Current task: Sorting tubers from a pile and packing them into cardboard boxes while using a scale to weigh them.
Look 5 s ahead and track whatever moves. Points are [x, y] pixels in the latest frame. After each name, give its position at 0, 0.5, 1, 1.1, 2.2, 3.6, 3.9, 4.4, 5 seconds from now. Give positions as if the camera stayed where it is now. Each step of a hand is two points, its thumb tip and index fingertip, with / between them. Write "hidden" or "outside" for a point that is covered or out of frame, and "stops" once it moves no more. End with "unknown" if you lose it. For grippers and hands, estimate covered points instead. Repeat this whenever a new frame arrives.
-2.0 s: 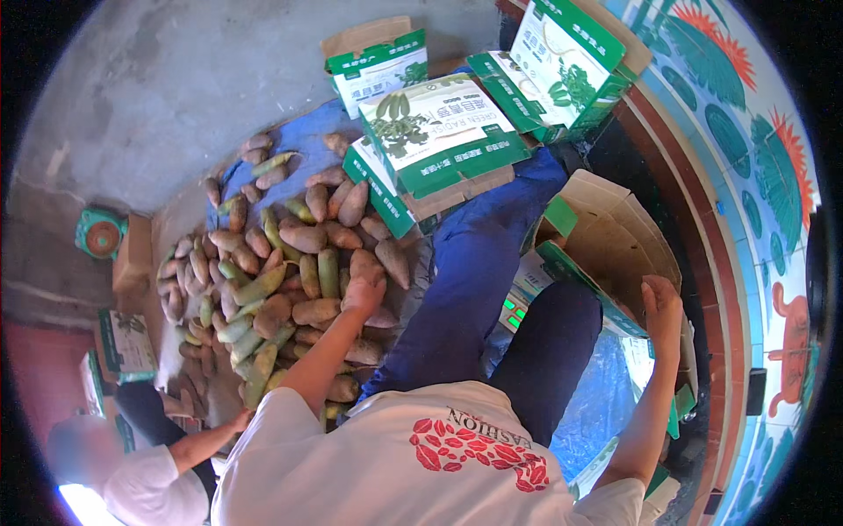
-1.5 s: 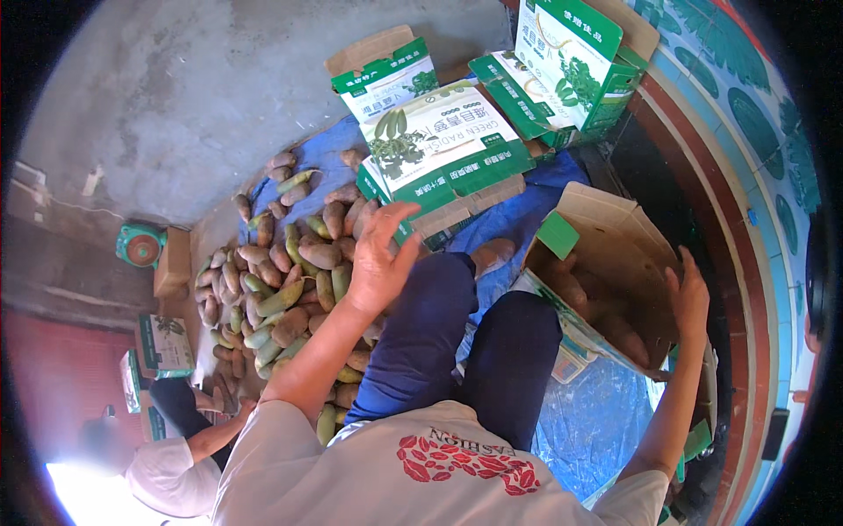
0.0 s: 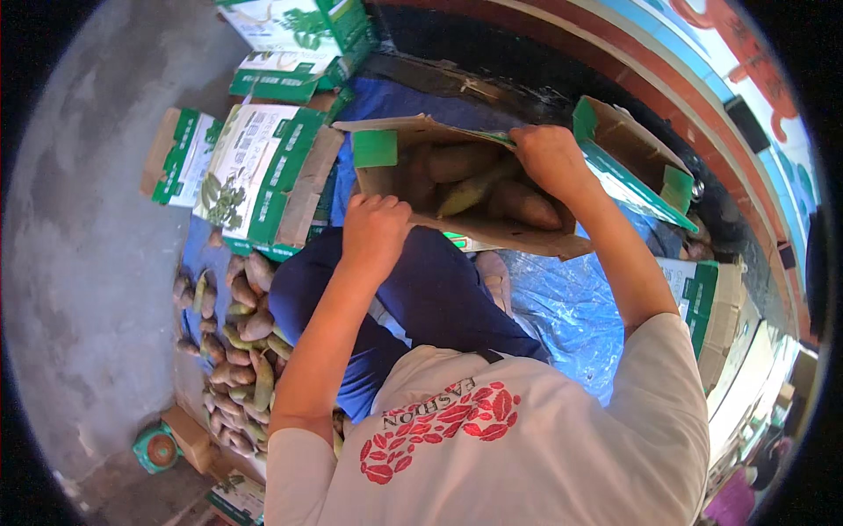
green and white cardboard box with green-taped flap: [461, 187] [498, 191] [618, 287] [629, 300] [617, 325] [618, 313] stops
green and white cardboard box: [635, 164] [635, 164] [635, 164] [635, 164] [635, 164] [635, 164] [621, 163] [613, 153] [574, 138]
left hand: [412, 224]/[407, 220] [422, 225]/[417, 222] [562, 278]/[560, 277] [575, 294]/[572, 293] [306, 172]/[306, 152] [342, 184]/[322, 170] [330, 193]/[309, 182] [308, 205]/[285, 192] [309, 202]/[290, 190]
right hand: [530, 145]/[527, 145] [562, 166]/[560, 163] [666, 291]/[669, 295] [672, 310]/[674, 314] [604, 375]/[609, 372] [676, 231]/[676, 228] [650, 164]/[653, 142] [633, 162]/[640, 156] [649, 104]/[648, 94]

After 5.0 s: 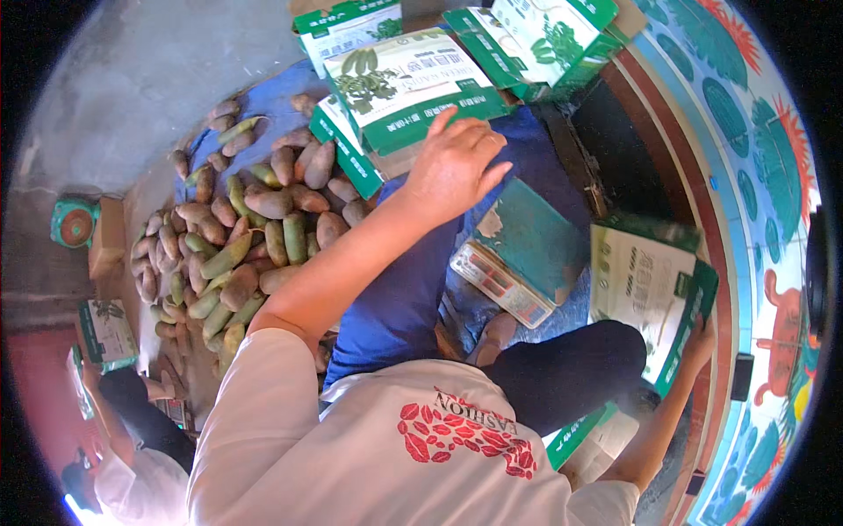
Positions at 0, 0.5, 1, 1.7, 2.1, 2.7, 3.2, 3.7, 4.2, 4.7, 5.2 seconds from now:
green and white cardboard box: [648, 296] [576, 237] [571, 233] [577, 234] [584, 235] [584, 233] [584, 234] [583, 234] [585, 231] [585, 232] [578, 227]
tapered reddish-brown tuber: hidden hidden [318, 273] [318, 273] [318, 273] [318, 273] [335, 291] [332, 298] stops
left hand: [505, 168]/[504, 145] [516, 171]/[510, 148] [489, 151]/[487, 133] [321, 295]/[313, 276] [248, 307]/[225, 288] [321, 278]/[302, 252] [342, 308]/[319, 281] [325, 295]/[305, 286] [289, 300]/[277, 275] [309, 307]/[281, 299] [304, 276]/[302, 284]
right hand: [703, 317]/[707, 311] [607, 246]/[608, 238] [613, 255]/[616, 236] [572, 267]/[573, 260] [560, 264]/[560, 259] [555, 259]/[556, 257] [556, 261]/[556, 257] [558, 261]/[557, 259] [557, 263]/[558, 263] [556, 262]/[556, 259] [553, 254]/[553, 252]

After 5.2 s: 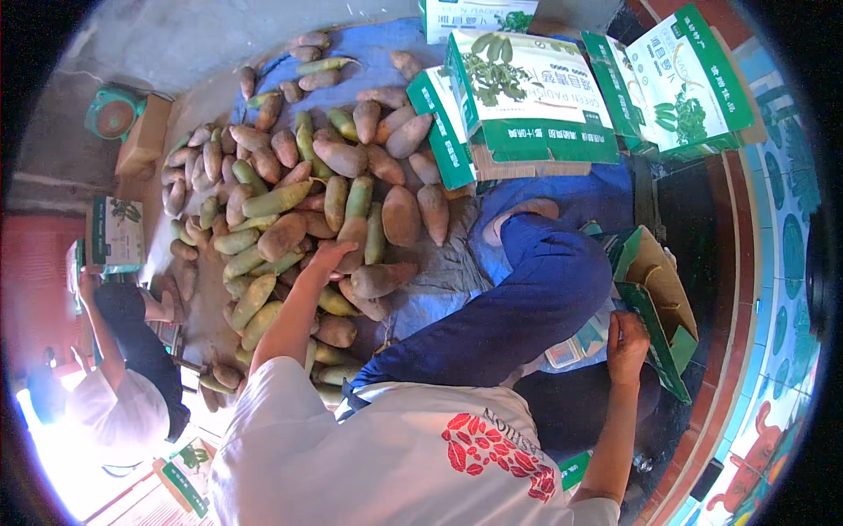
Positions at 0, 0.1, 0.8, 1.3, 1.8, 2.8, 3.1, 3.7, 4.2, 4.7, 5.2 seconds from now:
oblong brown tuber: [350, 243] [368, 230] [623, 359] hidden hidden hidden hidden hidden hidden hidden hidden
tapered reddish-brown tuber: [382, 279] [382, 279] [382, 279] [382, 279] [383, 278] [383, 279] [387, 279] [373, 261] [327, 240] [317, 243] [317, 243]
left hand: [358, 245]/[350, 250] [373, 233]/[367, 241] [629, 351]/[624, 323] [401, 251]/[396, 248] [375, 286]/[359, 271] [387, 288]/[358, 268] [392, 292]/[362, 269] [379, 269]/[353, 240] [321, 251]/[297, 230] [371, 296]/[373, 269] [362, 306]/[363, 284]
right hand: [618, 320]/[618, 318] [626, 319]/[627, 316] [627, 364]/[667, 336] [669, 318]/[684, 303] [659, 308]/[660, 306] [663, 330]/[666, 330] stops

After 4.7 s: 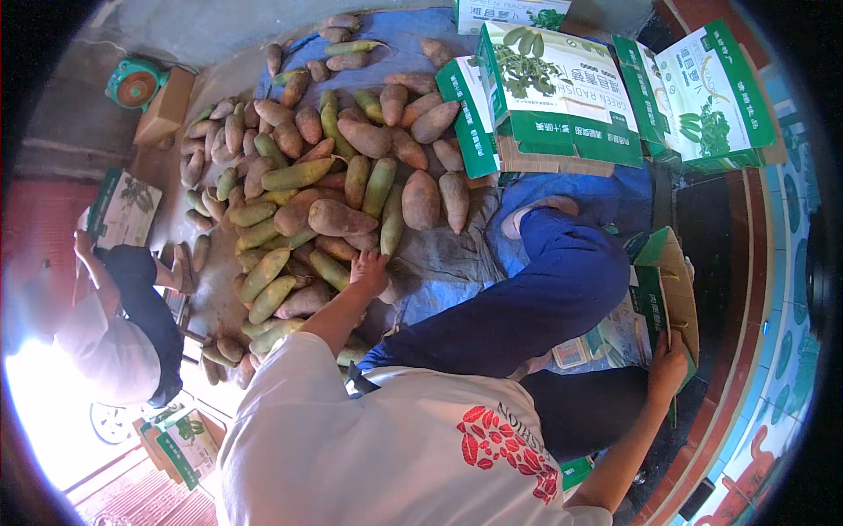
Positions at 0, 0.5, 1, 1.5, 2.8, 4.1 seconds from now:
green and white cardboard box: [648, 309] [652, 305] [647, 291] [655, 299] [655, 325] [645, 302]
long green radish with thin root: [331, 271] [331, 271] [331, 271] [341, 281] [540, 192] hidden
left hand: [383, 280]/[387, 252] [373, 289]/[376, 266] [322, 278]/[315, 257] [338, 281]/[325, 254] [469, 169]/[455, 152] [398, 243]/[398, 239]
right hand: [667, 336]/[670, 336] [669, 334]/[672, 333] [667, 329]/[670, 329] [669, 332]/[673, 332] [679, 341]/[704, 321] [680, 338]/[682, 342]

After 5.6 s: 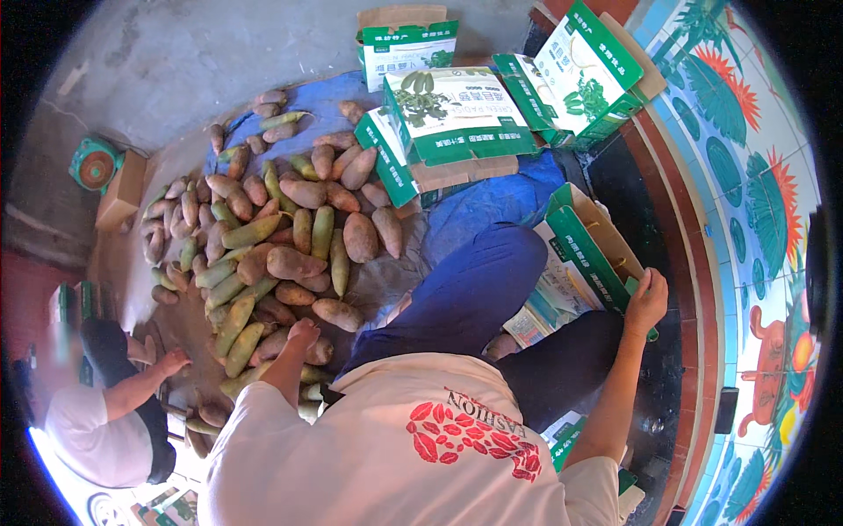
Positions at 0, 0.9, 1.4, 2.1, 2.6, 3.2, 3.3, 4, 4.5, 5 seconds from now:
green and white cardboard box: [589, 260] [583, 259] [587, 258] [586, 258] [582, 259] [579, 260] [580, 260] [577, 258] [576, 249] [576, 249]
plump purplish-brown tuber: [277, 343] [277, 343] [268, 353] [270, 354] [298, 340] [311, 301] [318, 292] [344, 288] [347, 288] [351, 292]
left hand: [321, 328]/[316, 325] [292, 354]/[274, 334] [297, 354]/[293, 334] [297, 350]/[293, 342] [306, 340]/[299, 317] [318, 305]/[302, 282] [324, 297]/[309, 274] [353, 294]/[342, 273] [356, 304]/[352, 272] [366, 301]/[349, 277]
right hand: [650, 271]/[652, 269] [647, 273]/[651, 270] [646, 272]/[650, 268] [647, 275]/[651, 272] [645, 272]/[650, 269] [645, 277]/[649, 274] [645, 276]/[649, 274] [644, 275]/[647, 273] [591, 239]/[602, 211] [549, 265]/[561, 232]

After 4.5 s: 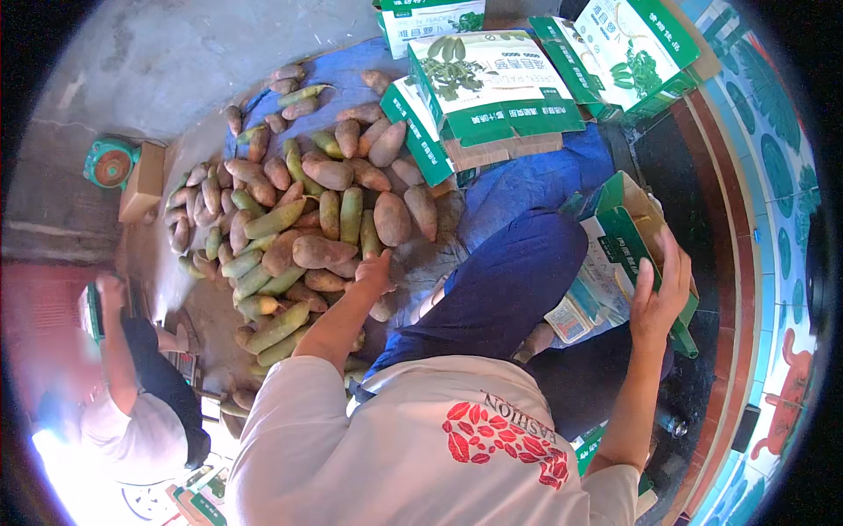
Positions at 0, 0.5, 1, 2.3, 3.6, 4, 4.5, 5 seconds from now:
plump purplish-brown tuber: [382, 274] [387, 278] [410, 230] hidden hidden hidden hidden hidden
left hand: [392, 288]/[388, 254] [402, 286]/[385, 260] [408, 241]/[386, 215] [292, 172]/[231, 158] [383, 237]/[358, 202] [391, 260]/[371, 224] [385, 283]/[365, 255] [383, 310]/[375, 288]
right hand: [650, 257]/[667, 229] [601, 280]/[619, 246] [632, 280]/[642, 254] [674, 290]/[690, 279] [660, 268]/[663, 249] [703, 240]/[705, 221] [733, 266]/[692, 217] [737, 283]/[714, 243]

